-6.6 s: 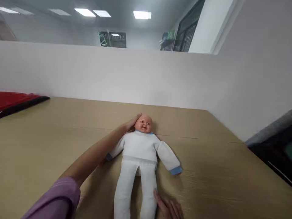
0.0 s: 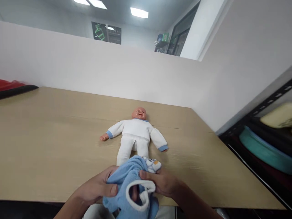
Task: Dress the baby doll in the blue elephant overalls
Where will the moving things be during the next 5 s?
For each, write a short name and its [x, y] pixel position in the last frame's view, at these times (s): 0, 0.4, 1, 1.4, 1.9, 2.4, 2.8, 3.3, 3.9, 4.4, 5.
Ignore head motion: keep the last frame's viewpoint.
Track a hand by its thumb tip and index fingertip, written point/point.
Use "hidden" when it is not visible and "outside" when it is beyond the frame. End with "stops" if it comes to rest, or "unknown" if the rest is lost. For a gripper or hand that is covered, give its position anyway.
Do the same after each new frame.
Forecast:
blue elephant overalls: [132, 184] [139, 179] [129, 210] [125, 197] [125, 190] [127, 194] [128, 194] [133, 184] [133, 165] [135, 167] [136, 170]
right hand: [138, 174]/[134, 184] [140, 215]/[127, 190] outside/[122, 192] [134, 202]/[131, 175] [135, 197]/[131, 174] [137, 197]/[133, 175] [138, 186]/[133, 181] [137, 186]/[131, 168] [137, 143]/[133, 142] [143, 152]/[143, 147] [151, 172]/[150, 163]

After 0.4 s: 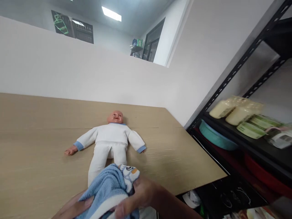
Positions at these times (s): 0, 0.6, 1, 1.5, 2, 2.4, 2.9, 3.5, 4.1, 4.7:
blue elephant overalls: [111, 192] outside [100, 216] [101, 207] [103, 212] [103, 211] [108, 197] [109, 175] [110, 177] [111, 180]
right hand: outside/[96, 210] outside/[96, 212] [111, 218]/[107, 188] [114, 211]/[108, 186] [116, 210]/[110, 187] [116, 198]/[110, 194] [112, 198]/[105, 180] [112, 150]/[109, 150] [119, 158]/[119, 153] [127, 178]/[127, 169]

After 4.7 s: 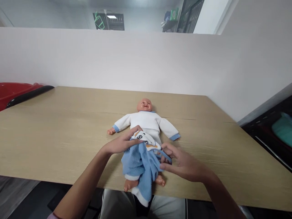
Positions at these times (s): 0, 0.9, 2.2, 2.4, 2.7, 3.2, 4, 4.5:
blue elephant overalls: [143, 162] [151, 167] [163, 179] [164, 179] [163, 172] [151, 158] [149, 149] [147, 149]
left hand: [145, 140]/[147, 135] [154, 161]/[155, 158] [156, 174]/[158, 166] [159, 175]/[159, 166] [157, 166]/[160, 156] [150, 156]/[153, 156] [149, 153]/[149, 142] [144, 151]/[146, 141]
right hand: [158, 165]/[158, 156] [156, 161]/[152, 157] [168, 188]/[172, 180] [171, 187]/[175, 178] [167, 179]/[173, 171] [158, 166]/[162, 153] [160, 152]/[157, 145] [160, 150]/[154, 143]

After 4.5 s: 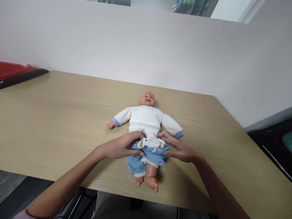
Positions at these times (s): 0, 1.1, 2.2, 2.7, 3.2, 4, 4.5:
blue elephant overalls: [148, 154] [148, 138] [147, 138] [147, 133] [148, 141] stops
left hand: [144, 156]/[147, 145] [139, 125]/[137, 125] [131, 134]/[136, 126] [131, 120]/[135, 120] [135, 124]/[140, 124] [133, 119]/[138, 119] [128, 125]/[129, 120]
right hand: [162, 155]/[155, 146] [160, 121]/[160, 125] [163, 135]/[161, 129] [168, 128]/[161, 124] [166, 128]/[162, 124] [168, 127]/[165, 123] [165, 128]/[161, 125]

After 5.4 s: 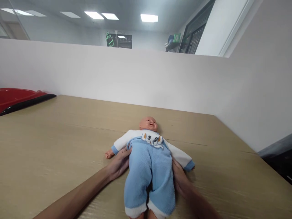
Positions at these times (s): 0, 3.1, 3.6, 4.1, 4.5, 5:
blue elephant overalls: [151, 170] [151, 172] [150, 175] [158, 173] [156, 176] [153, 168]
right hand: [168, 156]/[163, 152] [171, 156]/[167, 150] [173, 156]/[170, 151] [176, 154]/[178, 150] [133, 137]/[127, 132] [136, 137]/[127, 132]

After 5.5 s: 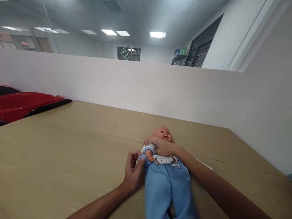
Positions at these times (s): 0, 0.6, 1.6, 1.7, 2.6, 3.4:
blue elephant overalls: [168, 184] [165, 184] [165, 183] [165, 184] [170, 192] [166, 188]
left hand: [143, 159]/[141, 158] [143, 146]/[141, 148] [133, 158]/[130, 159] [134, 157]/[130, 157] [173, 162]/[175, 154] [187, 169]/[186, 168]
right hand: [154, 152]/[145, 151] [145, 146]/[144, 151] [160, 143]/[159, 142] [158, 143]/[160, 143] [210, 187]/[206, 172] [185, 170]/[184, 164]

